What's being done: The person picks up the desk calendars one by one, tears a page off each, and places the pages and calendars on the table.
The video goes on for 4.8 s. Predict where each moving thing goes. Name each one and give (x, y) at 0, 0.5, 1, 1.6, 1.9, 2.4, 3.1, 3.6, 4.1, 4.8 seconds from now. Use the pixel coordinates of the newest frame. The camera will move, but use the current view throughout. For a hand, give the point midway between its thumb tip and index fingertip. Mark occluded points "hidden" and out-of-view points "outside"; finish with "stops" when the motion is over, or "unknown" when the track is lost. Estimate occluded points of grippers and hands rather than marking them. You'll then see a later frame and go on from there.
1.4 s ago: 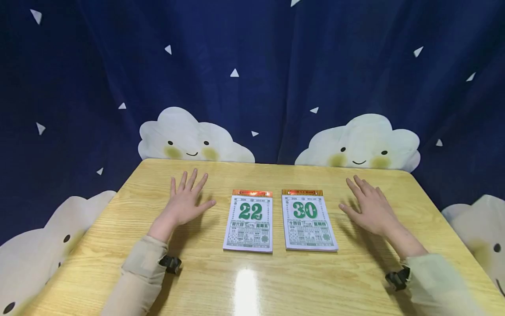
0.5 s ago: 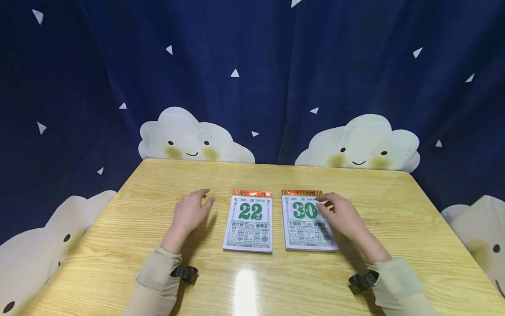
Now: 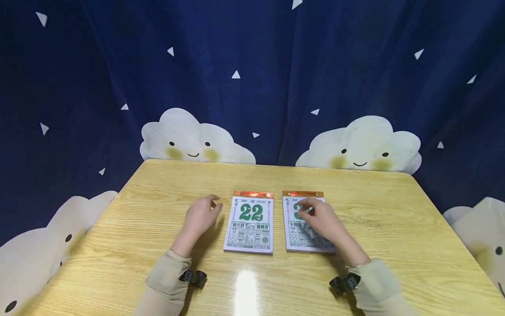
tear-off calendar with gold binding: (250, 222) (250, 222) (250, 221) (251, 220) (252, 217) (256, 208) (262, 198) (273, 187) stops
green 22 calendar page: (250, 224) (250, 224) (250, 223) (251, 222) (252, 220) (256, 211) (261, 201) (273, 190) stops
left hand: (223, 201) (233, 213) (238, 221) (234, 214) (234, 209) (238, 200) (241, 190) (250, 178) stops
right hand: (300, 208) (280, 218) (274, 229) (273, 226) (274, 225) (278, 215) (286, 199) (299, 188) stops

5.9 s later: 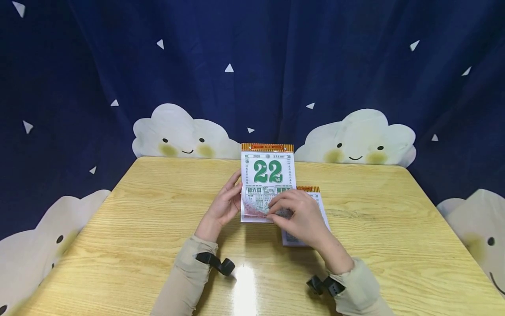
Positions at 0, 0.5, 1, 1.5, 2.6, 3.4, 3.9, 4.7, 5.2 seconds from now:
tear-off calendar with gold binding: (268, 183) (266, 183) (267, 185) (268, 185) (269, 189) (262, 184) (256, 186) (236, 194) (227, 201)
green 22 calendar page: (268, 185) (267, 179) (276, 172) (286, 166) (298, 164) (317, 145) (332, 141) (325, 156) (313, 166)
left hand: (246, 175) (245, 175) (246, 176) (246, 176) (248, 177) (243, 175) (237, 177) (217, 185) (209, 190)
right hand: (271, 216) (284, 191) (303, 171) (313, 163) (329, 155) (350, 146) (366, 144) (358, 153) (343, 161)

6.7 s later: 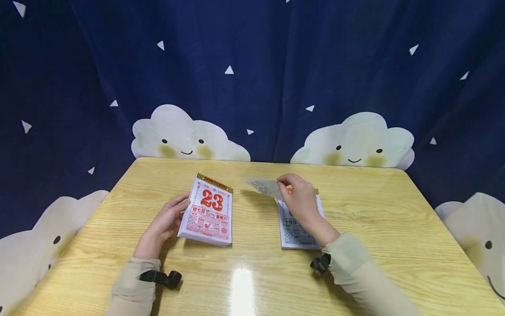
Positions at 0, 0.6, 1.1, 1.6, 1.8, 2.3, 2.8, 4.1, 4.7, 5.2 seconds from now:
green 22 calendar page: (267, 188) (255, 203) (258, 215) (259, 213) (258, 215) (256, 218) (255, 222) stops
left hand: (194, 198) (192, 200) (191, 201) (189, 204) (188, 208) (188, 209) (191, 196) (254, 203) (277, 210) (280, 213)
right hand: (280, 182) (263, 214) (258, 234) (254, 236) (252, 237) (252, 237) (263, 229) (311, 211) (323, 212) (326, 213)

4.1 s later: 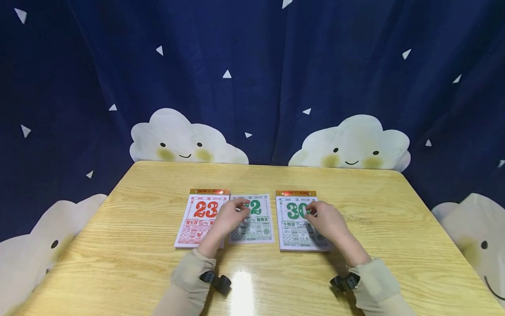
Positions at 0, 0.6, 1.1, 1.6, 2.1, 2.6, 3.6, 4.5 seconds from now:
tear-off calendar with gold binding: (301, 220) (301, 220) (301, 221) (303, 220) (303, 213) (291, 204) (277, 197) (274, 194)
green 30 calendar page: (301, 222) (301, 222) (301, 222) (303, 222) (303, 216) (291, 207) (277, 201) (274, 197)
left hand: (252, 205) (276, 212) (278, 215) (281, 213) (281, 206) (269, 195) (254, 189) (250, 187)
right hand: (308, 213) (321, 214) (324, 215) (325, 215) (325, 208) (314, 198) (303, 191) (277, 228)

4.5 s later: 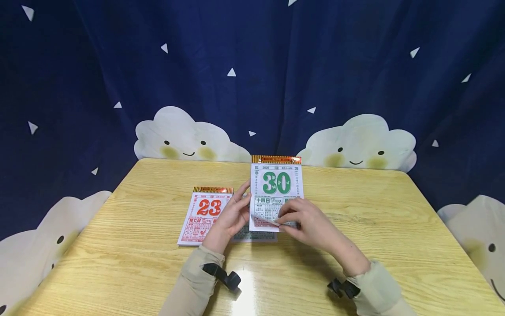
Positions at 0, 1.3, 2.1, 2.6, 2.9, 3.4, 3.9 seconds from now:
tear-off calendar with gold binding: (277, 193) (273, 193) (277, 200) (279, 203) (278, 205) (268, 198) (269, 197)
green 30 calendar page: (277, 196) (287, 178) (309, 177) (310, 168) (312, 169) (330, 152) (346, 158)
right hand: (280, 227) (309, 183) (333, 166) (333, 155) (334, 154) (361, 147) (376, 152)

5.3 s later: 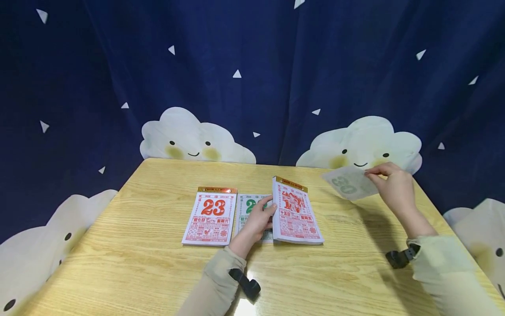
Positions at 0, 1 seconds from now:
green 30 calendar page: (352, 183) (345, 212)
left hand: (277, 199) (283, 210)
right hand: (369, 173) (349, 229)

